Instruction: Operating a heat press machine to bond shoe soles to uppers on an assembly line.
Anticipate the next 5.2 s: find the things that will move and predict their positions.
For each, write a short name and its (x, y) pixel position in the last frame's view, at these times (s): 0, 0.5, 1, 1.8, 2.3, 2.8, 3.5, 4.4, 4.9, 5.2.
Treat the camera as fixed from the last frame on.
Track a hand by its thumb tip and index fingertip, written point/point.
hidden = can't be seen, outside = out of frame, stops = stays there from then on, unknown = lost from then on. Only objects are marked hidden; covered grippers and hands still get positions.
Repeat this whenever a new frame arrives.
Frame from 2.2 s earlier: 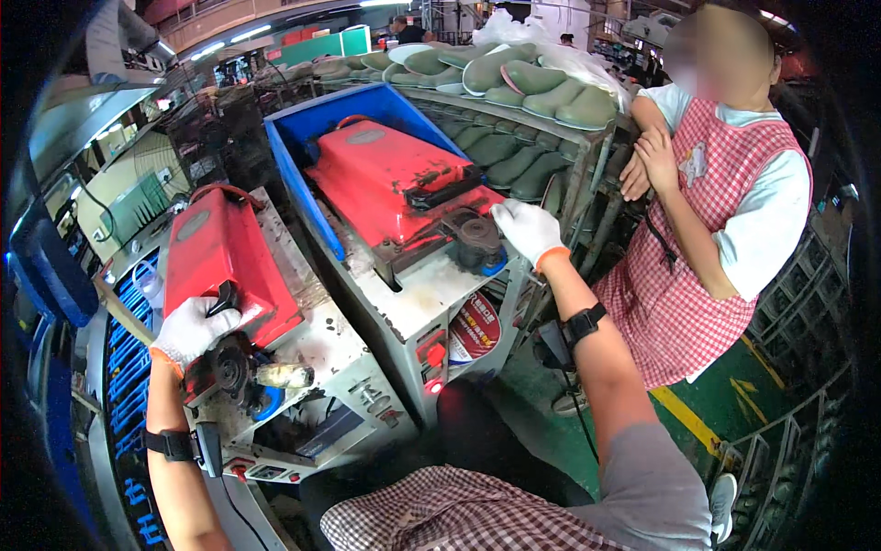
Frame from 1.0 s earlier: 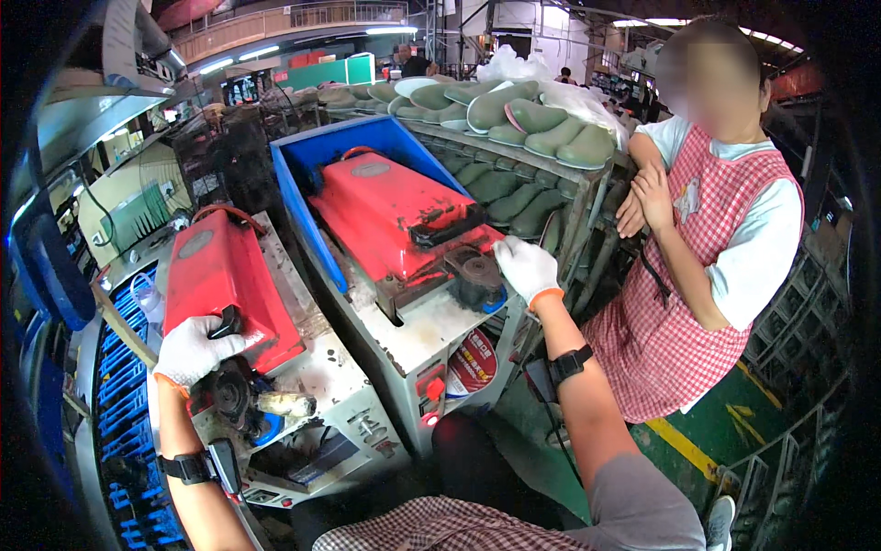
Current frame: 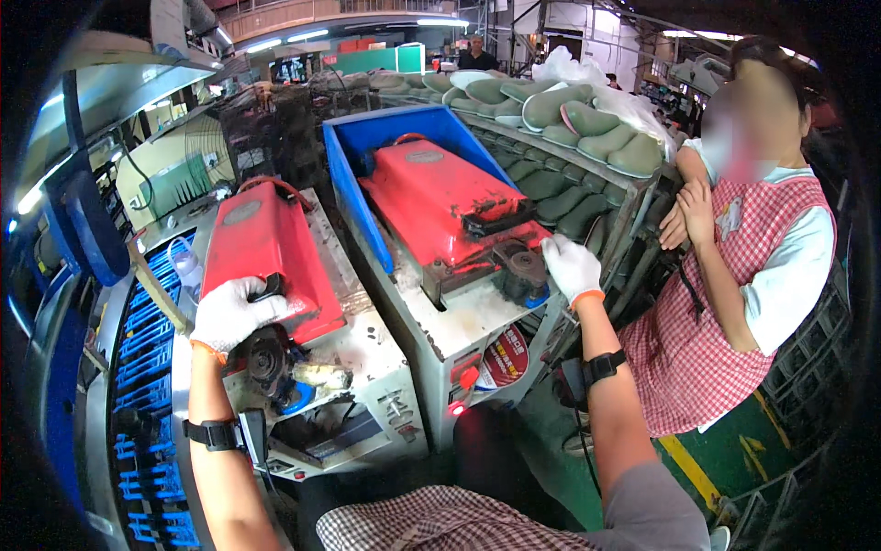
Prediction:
left hand: (286, 305)/(261, 305) (282, 301)/(263, 301) (283, 299)/(260, 300) (285, 297)/(262, 299) (285, 296)/(261, 299) (283, 297)/(260, 298) (285, 298)/(261, 297) (281, 299)/(258, 295) (290, 297)/(267, 264) (416, 309)/(406, 251)

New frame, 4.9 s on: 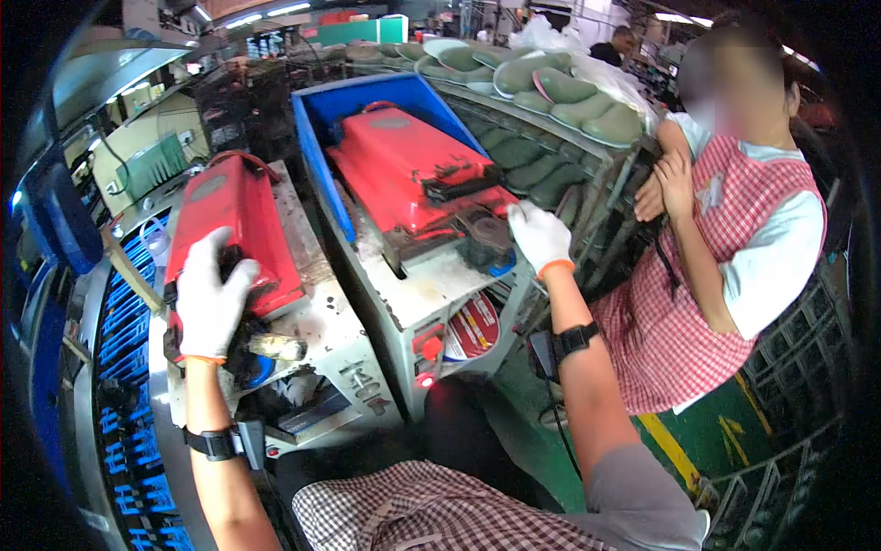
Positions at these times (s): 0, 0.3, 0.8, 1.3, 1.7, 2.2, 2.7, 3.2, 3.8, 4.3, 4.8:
red press lid with black handle: (410, 167) (410, 167) (410, 167) (416, 162) (453, 86) (439, 57) (403, 81) stops
cam lock lever with taped handle: (490, 231) (490, 231) (490, 233) (492, 244) (489, 255) stops
cam lock lever with taped handle: (266, 343) (266, 343) (266, 343) (266, 343) hidden hidden hidden (246, 335) (280, 319) (285, 317) (253, 334)
black shoe on green last: hidden hidden hidden hidden (414, 198) (416, 182) (237, 272) (148, 460) (153, 518) (106, 458) (112, 454)
left hand: (249, 269)/(228, 237) (372, 277)/(361, 218) (435, 278)/(434, 231) (422, 260)/(440, 212) (415, 109)/(427, 65) (396, 87)/(390, 28) (267, 329)/(278, 296) (162, 494)/(155, 474) (149, 515)/(150, 515) (116, 458)/(112, 470) (138, 421)/(115, 412)
right hand: (511, 207)/(516, 214) (511, 209)/(517, 215) (514, 211)/(518, 222) (494, 280)/(492, 266) (437, 201)/(441, 164) (427, 158)/(433, 157) (351, 278)/(318, 243) (285, 364)/(270, 331) (316, 331)/(295, 311) (323, 330)/(303, 308) (283, 343)/(272, 317)

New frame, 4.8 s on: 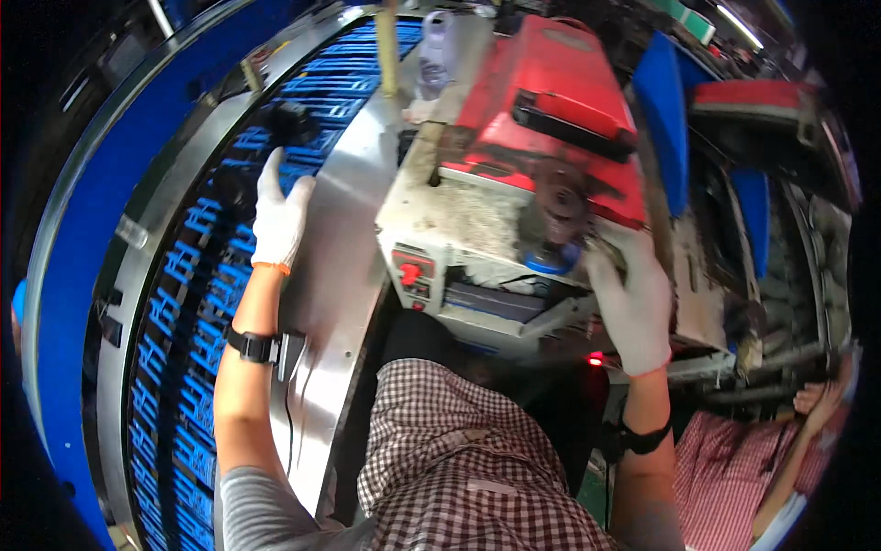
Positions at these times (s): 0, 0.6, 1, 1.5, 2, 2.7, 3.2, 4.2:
cam lock lever with taped handle: (578, 220) (573, 207) (580, 214) (578, 210) (609, 248) stops
black shoe on green last: hidden hidden hidden hidden (145, 437) (145, 406) (180, 402) (724, 210)
left hand: (308, 177)/(280, 150) (604, 157)/(567, 138) (597, 153)/(559, 132) (583, 142)/(550, 121) (386, 158)/(340, 116) (158, 386)/(153, 391) (165, 393)/(167, 377) (814, 101)/(787, 53)
right hand: (602, 257)/(608, 224) (564, 237)/(574, 199) (564, 229)/(570, 202) (549, 225)/(557, 202) (591, 230)/(598, 191) (609, 229)/(608, 189) (592, 239)/(602, 202) (746, 203)/(749, 186)

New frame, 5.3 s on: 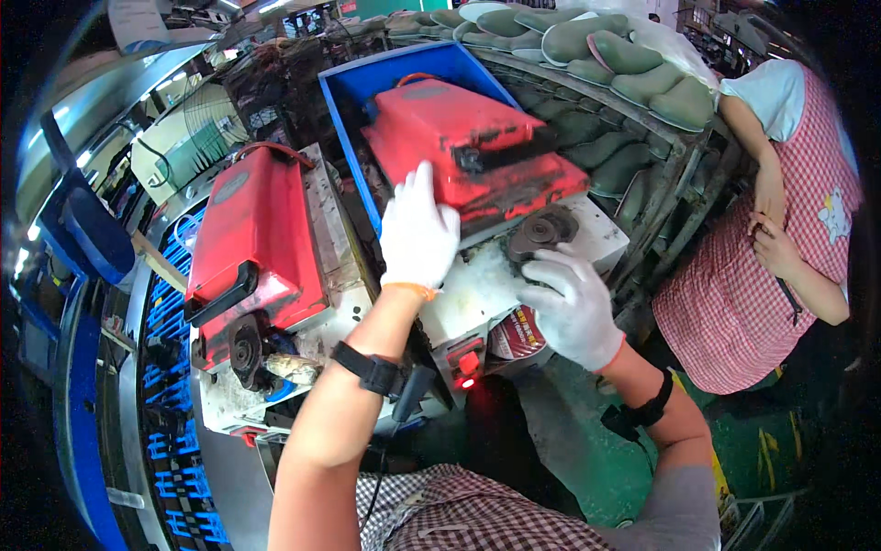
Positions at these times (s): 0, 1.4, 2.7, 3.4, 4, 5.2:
cam lock lever with taped handle: (544, 237) (544, 256) stops
left hand: (440, 203)/(422, 162) (241, 292)/(234, 282) (248, 286)/(239, 278) (248, 285)/(238, 282) (250, 284)/(242, 277) (263, 290)/(246, 276)
right hand: (531, 306)/(523, 297) (520, 191)/(518, 171) (519, 191)/(518, 170) (521, 190)/(518, 170) (528, 186)/(524, 167) (529, 186)/(526, 163)

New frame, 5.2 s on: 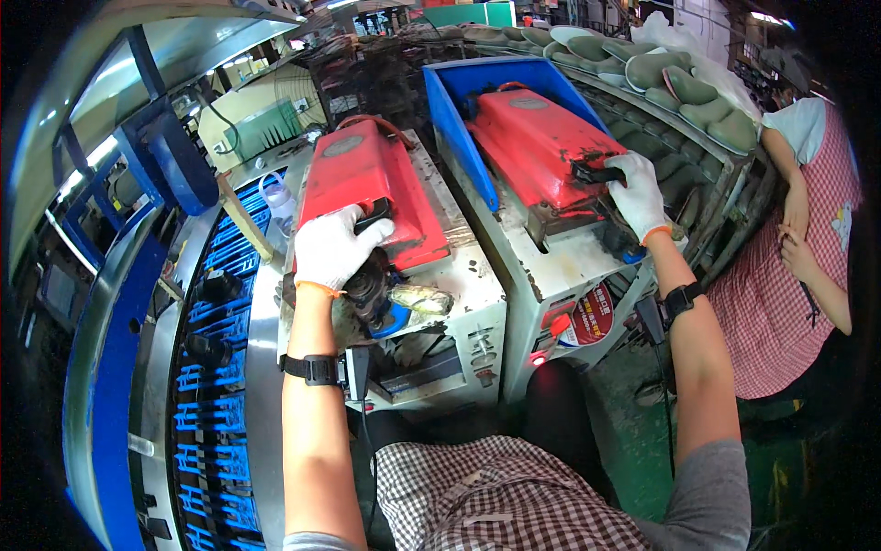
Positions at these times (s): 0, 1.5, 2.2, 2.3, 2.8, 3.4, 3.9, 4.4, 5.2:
red press lid with black handle: (361, 186) (345, 109) (321, 108) stops
black shoe on green last: hidden (334, 222) (230, 315) (218, 348) (187, 373) (192, 387) stops
left hand: (389, 228)/(365, 218) (302, 127)/(279, 84) (230, 303)/(258, 269) (228, 335)/(242, 311) (201, 373)/(187, 382) (304, 432)/(271, 410) (319, 444)/(290, 426) (315, 444)/(290, 427) unknown
right hand: (612, 183)/(611, 164) (344, 235)/(344, 199) (291, 282)/(268, 245) (290, 296)/(273, 257) (443, 259)/(432, 236) (366, 329)/(339, 314) (340, 341)/(333, 325) stops

